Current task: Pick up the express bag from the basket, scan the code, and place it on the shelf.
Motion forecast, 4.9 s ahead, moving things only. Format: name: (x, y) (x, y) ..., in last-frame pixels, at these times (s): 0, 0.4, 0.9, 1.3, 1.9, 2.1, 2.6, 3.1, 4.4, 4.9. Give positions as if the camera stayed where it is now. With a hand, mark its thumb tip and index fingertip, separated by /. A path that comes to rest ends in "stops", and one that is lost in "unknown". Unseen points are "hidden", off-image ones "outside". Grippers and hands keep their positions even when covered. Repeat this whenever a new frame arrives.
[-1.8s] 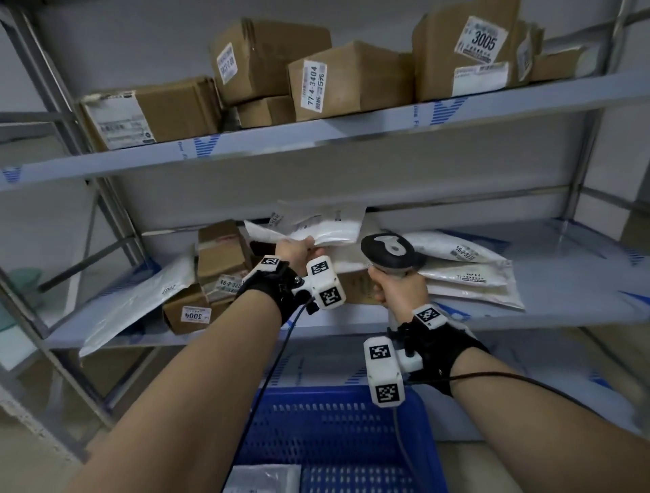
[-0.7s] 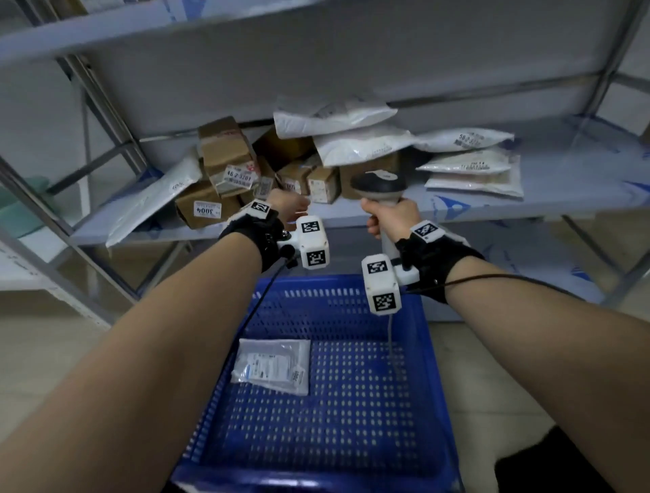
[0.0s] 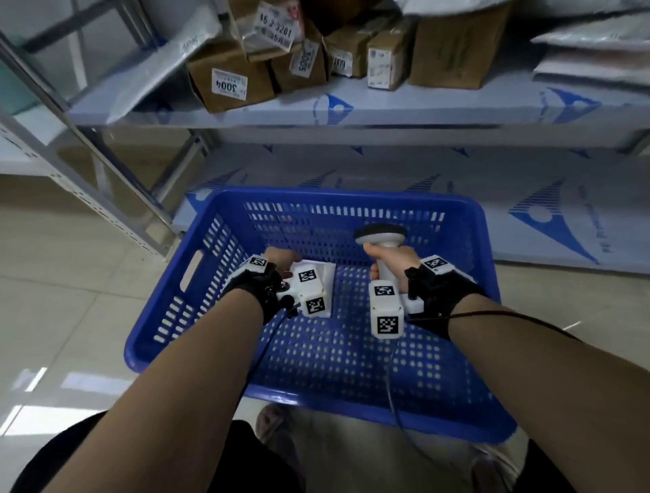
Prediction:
handheld barcode scanner: (382, 240) (361, 268) (361, 272) (384, 232) (449, 200) (449, 198) (461, 197) (479, 193) (394, 203) (386, 205)
white mailer bag labelled 7001: (317, 276) (317, 276) (315, 263) (312, 246) (372, 247) (389, 239) (390, 251) (395, 246) (334, 192) (328, 193)
right hand: (361, 248)/(369, 260) (347, 271)/(353, 282) (349, 277)/(354, 286) (360, 250)/(367, 253) (420, 206)/(412, 222) (410, 215)/(419, 224) (417, 220)/(427, 230) (436, 221)/(449, 228) (374, 227)/(377, 240) (368, 234)/(371, 247)

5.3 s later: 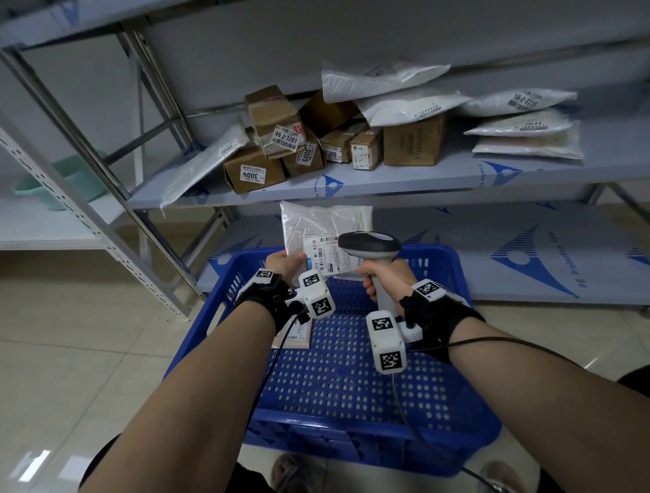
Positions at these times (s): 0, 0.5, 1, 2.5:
handheld barcode scanner: (371, 247) (391, 228) (435, 167) outside
white mailer bag labelled 7001: (324, 240) (335, 237) (349, 160) outside
left hand: (307, 257)/(303, 259) (301, 251)/(299, 249) (300, 176)/(303, 172) outside
right hand: (360, 270)/(361, 277) (373, 246)/(374, 256) (408, 177)/(422, 186) (492, 14)/(502, 22)

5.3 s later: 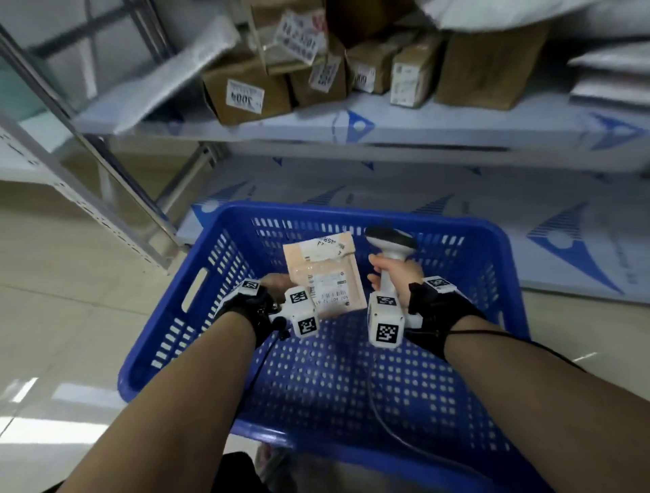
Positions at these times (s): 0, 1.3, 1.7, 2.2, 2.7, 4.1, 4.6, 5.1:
handheld barcode scanner: (391, 244) (471, 229) (467, 231) (470, 229) (447, 211) (388, 325) (393, 307) (442, 246)
peach padded envelope: (325, 274) (384, 253) (379, 244) (382, 256) (394, 275) hidden (356, 345) (358, 255)
left hand: (302, 293)/(299, 288) (357, 227)/(356, 224) (336, 239)/(332, 234) (358, 288)/(360, 269) (372, 261)/(364, 242) unknown
right hand: (368, 258)/(372, 260) (431, 261)/(434, 264) (422, 258)/(429, 264) (434, 257)/(436, 260) (422, 249)/(426, 248) (376, 337)/(379, 341) (377, 319)/(380, 325) (416, 272)/(420, 273)

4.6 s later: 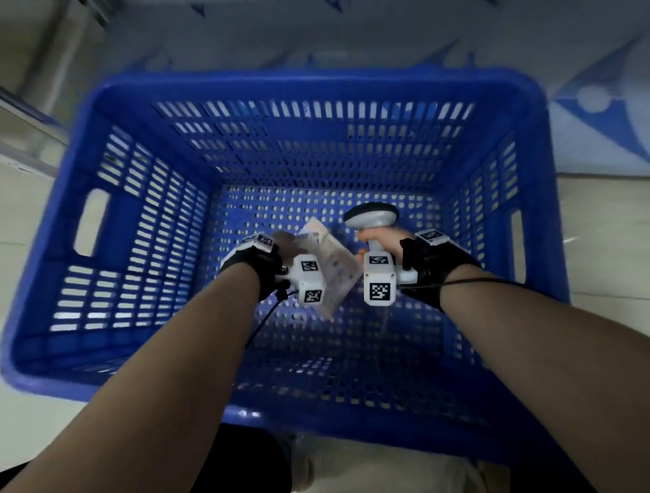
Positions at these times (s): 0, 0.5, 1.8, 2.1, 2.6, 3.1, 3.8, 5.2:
handheld barcode scanner: (372, 218) (450, 119) (434, 92) (419, 100) (403, 99) (403, 96) (403, 96) (411, 89)
peach padded envelope: (330, 264) (308, 151) (286, 121) (290, 129) (285, 124) (287, 129) (287, 132) (282, 121)
left hand: (307, 251)/(298, 253) (258, 175)/(260, 158) (237, 138)/(231, 128) (242, 151)/(231, 137) (234, 143)/(222, 128) (231, 141)/(219, 126) (225, 143)/(224, 133) (218, 136)/(215, 125)
right hand: (352, 235)/(355, 241) (402, 172)/(408, 173) (390, 156)/(391, 179) (376, 165)/(379, 189) (362, 171)/(359, 190) (360, 170)/(361, 189) (360, 172)/(361, 191) (362, 163)/(363, 184)

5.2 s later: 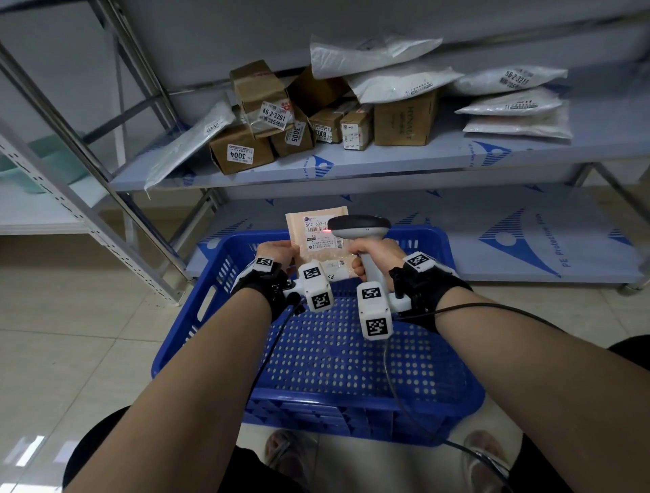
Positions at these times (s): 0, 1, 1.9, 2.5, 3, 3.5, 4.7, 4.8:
handheld barcode scanner: (361, 229) (383, 223) (367, 225) (372, 218) (403, 211) (403, 223) (414, 225) (410, 224)
peach padded envelope: (321, 243) (328, 241) (326, 241) (328, 234) (330, 238) (347, 254) (350, 243) (350, 242)
left hand: (296, 248)/(293, 245) (298, 245)/(297, 242) (299, 243)/(296, 239) (297, 237)/(297, 232) (296, 238)/(298, 233) (317, 235)/(323, 231) (308, 245)/(322, 238) (311, 242)/(321, 228)
right hand: (349, 249)/(349, 256) (366, 239)/(368, 247) (353, 247)/(357, 253) (358, 241)/(362, 246) (376, 223)/(382, 231) (378, 244)/(380, 247) (384, 238)/(387, 246) (382, 246)/(391, 251)

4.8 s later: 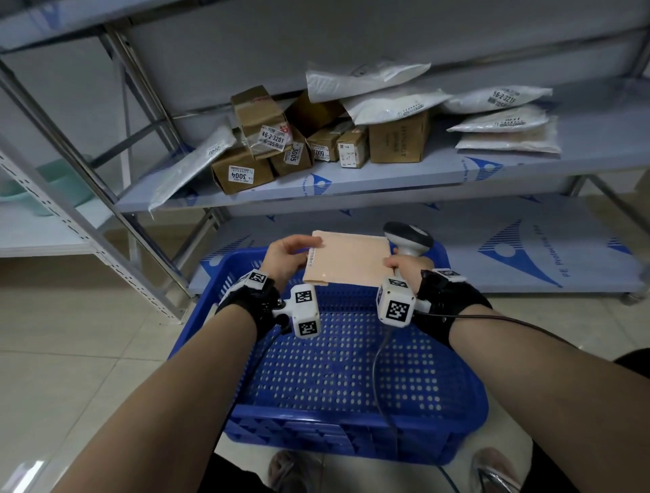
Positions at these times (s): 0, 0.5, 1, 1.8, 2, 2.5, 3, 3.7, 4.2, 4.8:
handheld barcode scanner: (407, 239) (417, 237) (402, 242) (392, 228) (399, 228) (390, 230) (363, 244) (365, 229) (414, 168) (528, 133)
peach padded envelope: (348, 258) (354, 250) (354, 257) (347, 256) (344, 247) (332, 247) (326, 250) (323, 234) (333, 194) (456, 146)
left hand: (311, 259)/(320, 245) (316, 261)/(320, 252) (321, 264)/(326, 251) (318, 268)/(319, 258) (315, 268)/(316, 257) (309, 251)/(311, 249) (305, 259)/(306, 261) (302, 247)/(303, 247) (305, 203)/(307, 209) (424, 151)/(426, 161)
right hand: (380, 262)/(390, 266) (389, 260)/(395, 265) (377, 268)/(381, 271) (381, 260)/(383, 255) (383, 262)/(389, 258) (372, 258)/(376, 256) (350, 266)/(352, 273) (353, 255)/(356, 261) (388, 190)/(388, 199) (499, 152)/(505, 156)

